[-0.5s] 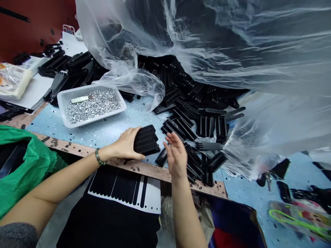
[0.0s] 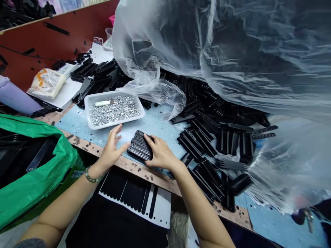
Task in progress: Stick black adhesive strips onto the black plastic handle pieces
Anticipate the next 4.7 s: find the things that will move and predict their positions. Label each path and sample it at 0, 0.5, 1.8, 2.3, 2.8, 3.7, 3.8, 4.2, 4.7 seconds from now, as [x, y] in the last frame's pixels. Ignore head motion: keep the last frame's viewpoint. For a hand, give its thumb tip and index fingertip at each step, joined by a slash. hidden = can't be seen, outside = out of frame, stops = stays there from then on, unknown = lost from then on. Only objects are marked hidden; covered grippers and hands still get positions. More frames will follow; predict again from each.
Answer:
left hand: [129, 141]/[123, 124] [114, 115]/[115, 113] [143, 139]/[143, 141] [138, 135]/[141, 134] [132, 137]/[138, 134] [133, 136]/[137, 133] [134, 135]/[137, 133] [134, 135]/[137, 133] [125, 139]/[137, 134]
right hand: [147, 163]/[146, 134] [120, 115]/[121, 113] [150, 140]/[147, 142] [157, 140]/[156, 141] [162, 140]/[159, 141] [162, 140]/[161, 142] [162, 140]/[161, 142] [162, 140]/[161, 142] [162, 143]/[160, 142]

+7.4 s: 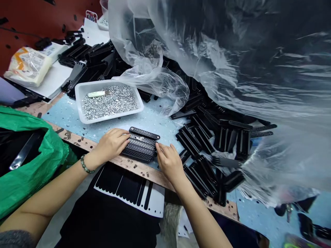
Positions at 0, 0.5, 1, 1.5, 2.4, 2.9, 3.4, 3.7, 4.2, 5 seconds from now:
left hand: [129, 141]/[130, 136] [136, 136]/[135, 136] [125, 145]/[130, 141] [122, 149]/[127, 142] [127, 139]/[129, 135] [122, 143]/[129, 137] [124, 145]/[127, 140] [136, 138]/[138, 136] [130, 149]/[133, 146] [122, 154]/[126, 147]
right hand: [160, 152]/[155, 144] [143, 138]/[142, 138] [157, 151]/[153, 147] [158, 157]/[153, 149] [156, 151]/[153, 151] [157, 156]/[153, 150] [157, 156]/[153, 149] [146, 141]/[143, 136] [147, 155]/[146, 153] [155, 165]/[153, 158]

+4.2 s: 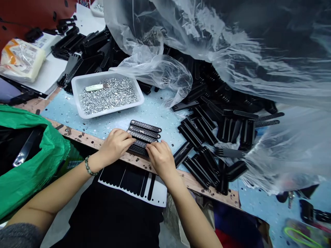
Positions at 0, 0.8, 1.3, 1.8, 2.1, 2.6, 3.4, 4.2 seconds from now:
left hand: [132, 142]/[134, 140] [123, 148]/[128, 141] [124, 149]/[128, 139] [145, 165]/[149, 149] [145, 165]/[148, 149] [140, 131]/[139, 132] [121, 152]/[128, 148] [118, 154]/[124, 146]
right hand: [149, 149]/[148, 147] [158, 158]/[155, 151] [156, 152]/[155, 151] [158, 151]/[156, 149] [158, 159]/[155, 152] [144, 132]/[142, 133] [152, 158]/[148, 155] [154, 165]/[152, 156]

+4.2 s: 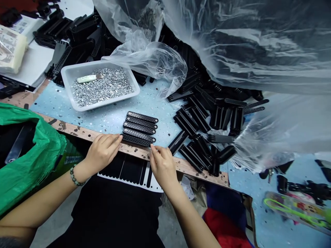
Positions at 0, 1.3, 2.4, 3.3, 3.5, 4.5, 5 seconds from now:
white backing sheet with black adhesive strips: [131, 172] [130, 179] [136, 167] [136, 167] [136, 167] [133, 167] [137, 168]
black adhesive strip: [149, 176] [149, 181] [134, 141] stops
left hand: [117, 146]/[122, 138] [147, 175]/[144, 173] [119, 149]/[119, 139] [124, 140]/[124, 138] [125, 139]/[126, 137] [126, 163]/[130, 152] [132, 175]/[135, 164]
right hand: [152, 154]/[150, 146] [150, 180]/[151, 173] [138, 144]/[134, 139] [137, 143]/[141, 136] [145, 142]/[145, 140] [146, 172]/[145, 166] [137, 169]/[134, 162]

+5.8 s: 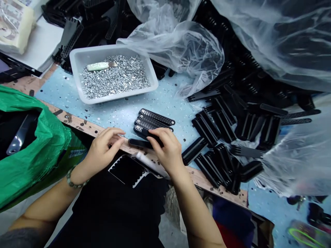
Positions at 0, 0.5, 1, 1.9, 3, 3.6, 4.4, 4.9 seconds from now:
white backing sheet with black adhesive strips: [136, 169] [136, 169] [136, 169] [136, 169] [142, 162] [143, 179] [131, 174] [131, 174]
black adhesive strip: hidden hidden hidden hidden [148, 159] [187, 147] [148, 123] [148, 123]
left hand: [122, 140]/[124, 135] [137, 129]/[137, 127] [140, 129]/[143, 128] [144, 132]/[142, 132] [143, 168]/[142, 167] [139, 177]/[135, 175] [138, 120]/[142, 118] [144, 121]/[141, 119]
right hand: [152, 138]/[149, 133] [144, 131]/[141, 130] [160, 137]/[159, 135] [146, 163]/[157, 154] [149, 170]/[147, 158] [188, 150]/[186, 142] [146, 123]/[143, 121] [146, 123]/[145, 122]

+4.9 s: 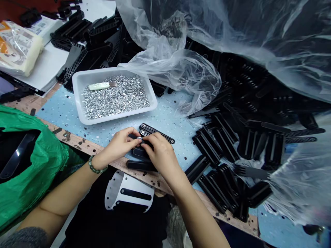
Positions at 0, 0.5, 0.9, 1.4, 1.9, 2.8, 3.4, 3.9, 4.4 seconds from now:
black adhesive strip: [146, 143] [149, 147] [150, 148] [151, 148] [153, 154] stops
left hand: [142, 140]/[139, 138] [140, 143]/[140, 141] [142, 145]/[138, 143] [143, 144]/[138, 143] [154, 183]/[165, 148] [153, 170]/[161, 147] [112, 210]/[117, 200] [124, 203]/[125, 176] [124, 205]/[121, 172]
right hand: [144, 143]/[143, 141] [162, 150]/[161, 151] [165, 149]/[163, 150] [164, 146]/[170, 139] [190, 161]/[186, 154] [164, 172]/[163, 161] [162, 173]/[158, 166] [130, 203]/[128, 195] [128, 208]/[128, 196]

